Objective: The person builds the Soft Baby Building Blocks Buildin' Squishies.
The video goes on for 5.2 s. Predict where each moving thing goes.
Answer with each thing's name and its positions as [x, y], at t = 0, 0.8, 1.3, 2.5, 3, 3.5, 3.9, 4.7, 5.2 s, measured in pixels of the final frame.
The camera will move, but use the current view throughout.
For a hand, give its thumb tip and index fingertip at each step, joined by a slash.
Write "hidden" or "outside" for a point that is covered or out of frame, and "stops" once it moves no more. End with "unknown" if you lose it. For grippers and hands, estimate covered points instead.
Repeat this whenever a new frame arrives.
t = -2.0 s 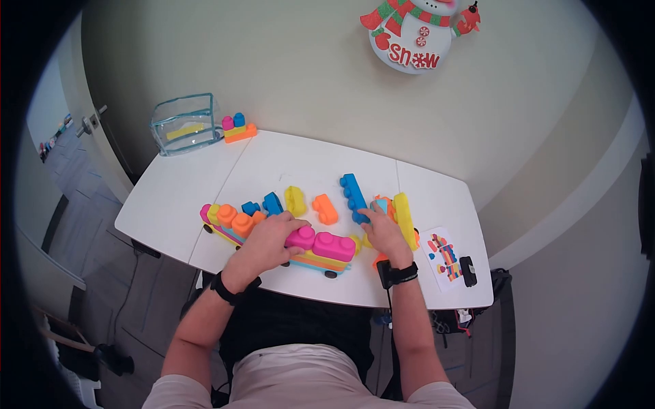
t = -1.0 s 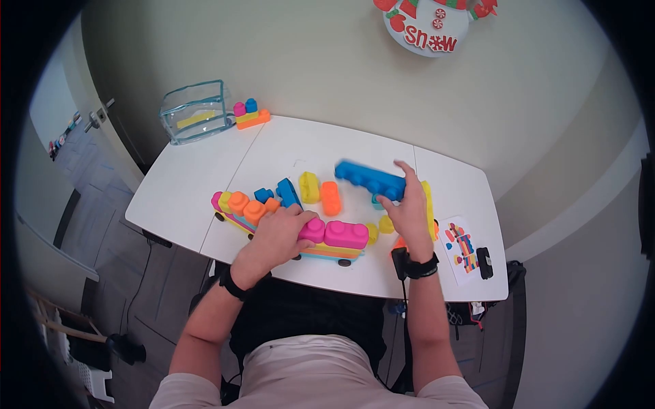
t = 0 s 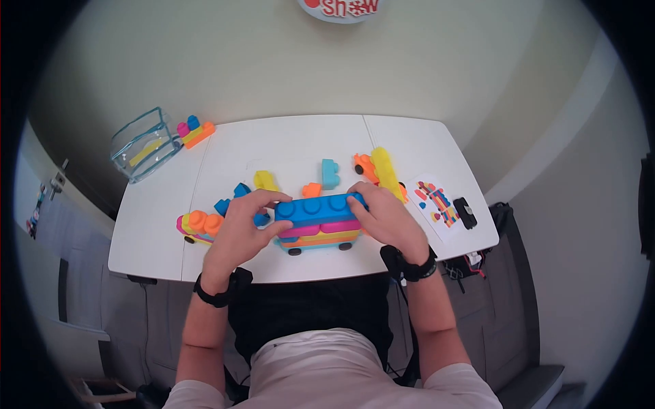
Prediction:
long blue four-stud block: [319, 210] [310, 213] [318, 213] [353, 208] [358, 205] [333, 204] [326, 206] [333, 209] [316, 209]
stacked block wagon with light blue wheeled base: [318, 237] [316, 238] [317, 239] [345, 234] [350, 231] [328, 231] [323, 231] [326, 237] [311, 236]
small orange one-stud block: hidden hidden hidden hidden hidden hidden [247, 188] [294, 201] [280, 204]
left hand: [288, 221]/[285, 193] [281, 220]/[283, 200] [281, 222]/[290, 200] [267, 219]/[268, 199] [263, 218]/[252, 188] [255, 227]/[252, 199] [258, 187]/[249, 173] [298, 215]/[300, 185] [261, 231]/[247, 182]
right hand: [351, 194]/[353, 193] [345, 203]/[346, 195] [372, 216]/[387, 205] [376, 220]/[377, 197] [382, 216]/[383, 194] [357, 215]/[357, 192] [352, 216]/[352, 194] [354, 220]/[350, 196] [334, 217]/[332, 196]

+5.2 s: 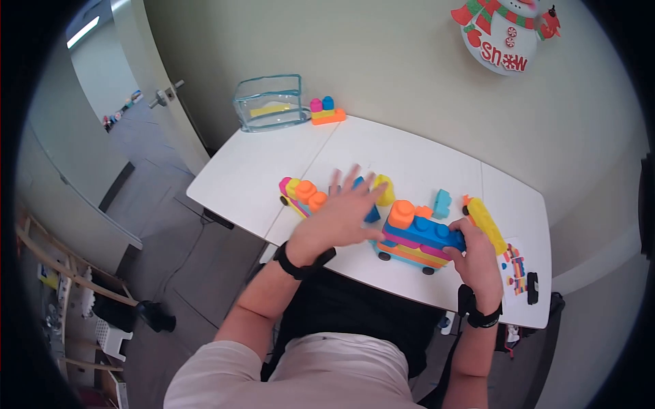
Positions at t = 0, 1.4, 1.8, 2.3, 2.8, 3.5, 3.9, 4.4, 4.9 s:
long blue four-stud block: [425, 231] [393, 220] [394, 220] [363, 203] [335, 187] [352, 191] stops
stacked block wagon with light blue wheeled base: [411, 253] [385, 242] [384, 243] [361, 228] [348, 214] [371, 217] stops
stacked block wagon with yellow base and orange top: [302, 196] [338, 210] [341, 209] [312, 191] [291, 184] [301, 183] stops
small orange one-stud block: [401, 214] [368, 203] [368, 200] [332, 179] [295, 163] stops
long yellow block: [487, 225] [487, 225] [487, 225] [487, 225] [487, 225] [487, 225] [486, 224] [470, 213] [455, 218]
left hand: [378, 231]/[384, 182] [341, 207]/[334, 189] [344, 209]/[339, 189] [303, 185]/[306, 151] [272, 171]/[277, 144] [258, 150]/[250, 123] [316, 140]/[312, 115] [378, 170]/[383, 151] [364, 171]/[366, 144]
right hand: [444, 245]/[451, 226] [417, 237]/[425, 222] [418, 235]/[426, 221] [426, 230]/[434, 191] [425, 244]/[431, 214] [492, 214]/[497, 204] [494, 235]/[505, 224] [483, 229]/[488, 231] [489, 221]/[488, 219]

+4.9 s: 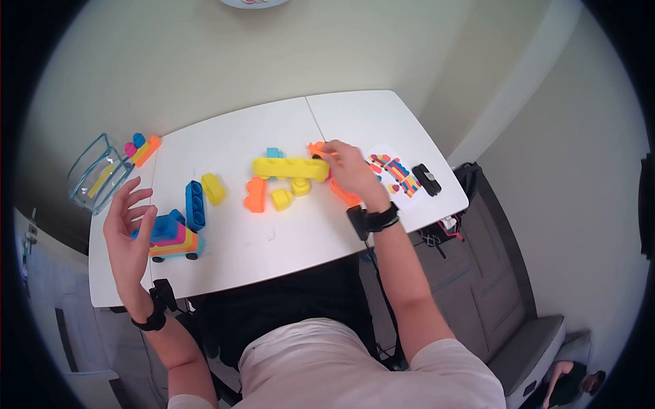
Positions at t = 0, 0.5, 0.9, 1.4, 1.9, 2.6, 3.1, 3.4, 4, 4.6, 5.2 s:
orange wheeled base: [320, 151] [330, 154] [335, 127] [262, 230] [279, 227] [279, 227] [279, 227] [279, 227] [279, 227] [284, 233] [280, 235]
blue three-stud block: [194, 206] [194, 206] [194, 206] [193, 189] [190, 195] [198, 199] [212, 184] [231, 187] [264, 215] [273, 221] [270, 220]
small yellow one-stud block: [301, 186] [301, 186] [301, 186] [301, 186] [301, 186] [306, 192] [308, 195] [315, 194] [306, 214] [299, 220] [292, 221]
left hand: [151, 202]/[140, 177] [142, 228]/[133, 208] [171, 213]/[164, 197] [217, 198]/[204, 183] [213, 210]/[203, 185] [215, 217]/[205, 184] [198, 207]/[200, 169] [219, 212]/[221, 167] [259, 232]/[268, 197] [278, 232]/[269, 210] [279, 230]/[272, 210]
right hand: [321, 152]/[321, 150] [342, 171]/[350, 154] [349, 150]/[355, 138] [289, 232]/[283, 217] [348, 186]/[357, 173] [308, 190]/[309, 176] [317, 193]/[314, 182] [318, 195]/[319, 182] [316, 213]/[308, 200] [306, 220]/[296, 208] [299, 223]/[292, 208]

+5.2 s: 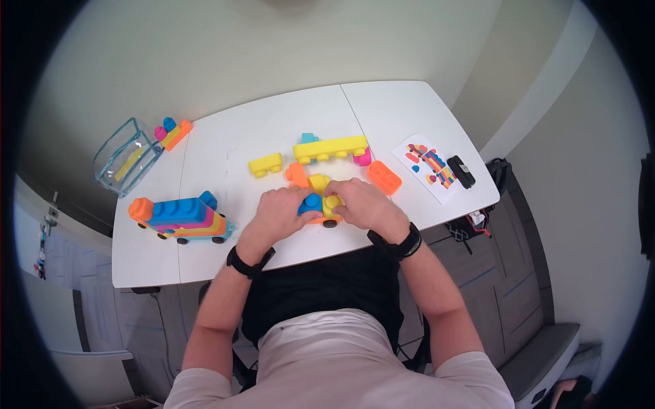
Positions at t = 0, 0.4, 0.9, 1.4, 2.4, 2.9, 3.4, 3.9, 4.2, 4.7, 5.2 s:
orange wheeled base: [317, 220] [317, 221] [327, 220] [325, 223] [306, 227] [306, 227] [306, 227] [306, 227] [306, 227] [306, 227] [294, 229]
blue three-stud block: [308, 204] [308, 207] [318, 209] [314, 210] [295, 217] [295, 217] [295, 217] [295, 217] [295, 217] [295, 217] [297, 223]
orange two-stud block: [297, 176] [297, 176] [297, 176] [297, 176] [298, 179] [300, 182] [295, 187] [292, 193] [279, 176] [275, 206] [277, 215]
orange two-stud block: [384, 178] [384, 178] [384, 178] [384, 178] [372, 166] [371, 169] [371, 173] [349, 181] [331, 194] [307, 201] [303, 208]
left hand: [317, 214]/[310, 194] [312, 218]/[309, 193] [325, 222]/[314, 201] [323, 217]/[314, 196] [298, 192]/[290, 194] [295, 188]/[290, 191] [295, 189]/[287, 191] [291, 192]/[281, 184] [273, 177]/[269, 164] [264, 203]/[271, 194] [275, 214]/[278, 197]
right hand: [338, 208]/[331, 193] [338, 207]/[332, 194] [344, 207]/[348, 191] [345, 205]/[351, 190] [368, 173]/[382, 154] [365, 176]/[379, 153] [364, 180]/[377, 162] [350, 187]/[347, 159] [342, 203]/[327, 173] [317, 208]/[308, 184] [317, 210]/[307, 195]

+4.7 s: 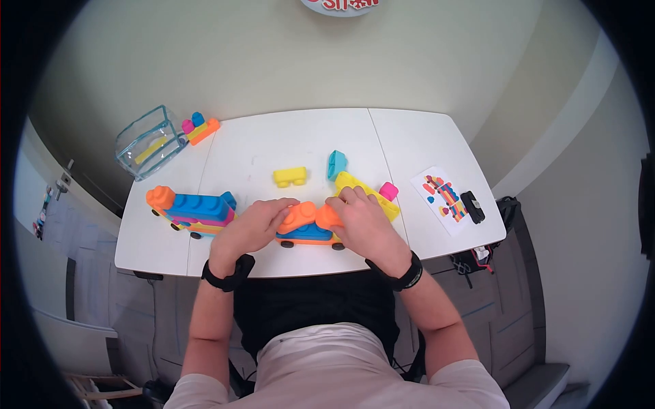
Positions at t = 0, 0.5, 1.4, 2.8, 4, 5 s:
orange wheeled base: [311, 241] [313, 242] [314, 244] [312, 244] [357, 245] [344, 246]
blue three-stud block: [305, 232] [314, 236] [311, 237] [310, 239] [352, 241] [340, 241]
orange two-stud block: [297, 217] [297, 226] [297, 222] [303, 226] [349, 228] [319, 231]
orange two-stud block: [329, 217] [324, 223] [319, 225] hidden [375, 227] hidden
yellow two-stud block: [290, 177] [290, 177] [290, 177] [290, 177] [289, 176] [287, 223]
left hand: [287, 212]/[295, 205] [297, 225]/[301, 210] [299, 237]/[301, 209] [317, 221]/[300, 216] [324, 184]/[315, 165] [285, 232]/[274, 218]
right hand: [337, 225]/[332, 201] [336, 227]/[328, 212] [332, 230]/[327, 214] [325, 233]/[322, 212] [385, 231]/[383, 213] [306, 225]/[329, 203]

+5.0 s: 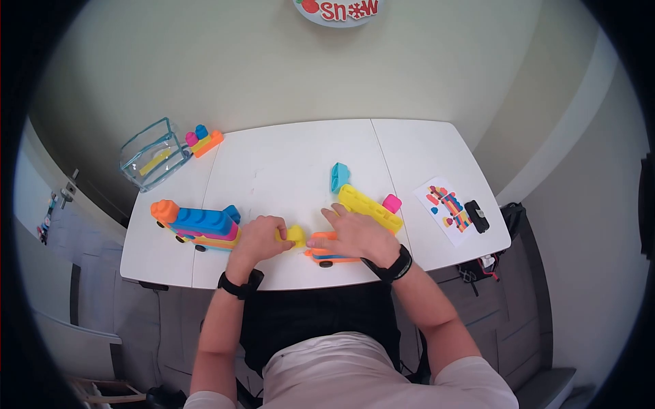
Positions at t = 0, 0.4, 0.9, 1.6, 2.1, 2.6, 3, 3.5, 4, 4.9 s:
orange wheeled base: [338, 260] [338, 260] [338, 260] [338, 260] [347, 262] [339, 262] [338, 265] [297, 267] [305, 265] [309, 260]
blue three-stud block: [332, 256] [332, 256] [332, 256] [332, 256] [348, 257] [335, 257] [317, 260] [296, 264] [299, 263] [295, 256]
small yellow one-stud block: hidden hidden hidden [372, 229] [360, 238] [346, 238] [340, 241] [305, 243] [319, 237] [328, 235]
orange two-stud block: [322, 243] [322, 243] [322, 243] hidden hidden hidden hidden hidden hidden [291, 248]
yellow two-stud block: [291, 236] [284, 218] [306, 224] [339, 237] [337, 240] [322, 239] [320, 242] [284, 241] [291, 240] [290, 236]
left hand: [289, 246]/[278, 231] [296, 227]/[285, 199] [315, 234]/[312, 200] [347, 254]/[352, 219] [343, 250]/[348, 228] [327, 252]/[324, 230] [337, 258]/[324, 234] [308, 250]/[284, 237] [318, 247]/[292, 229] [260, 203]/[242, 196]
right hand: [309, 239]/[332, 216] [307, 237]/[345, 230] [323, 232]/[346, 226] [374, 243]/[379, 217] [356, 259]/[361, 246] [347, 252]/[353, 224] [339, 259]/[350, 225] [308, 256]/[318, 226] [313, 256]/[323, 228] [321, 253]/[330, 227]

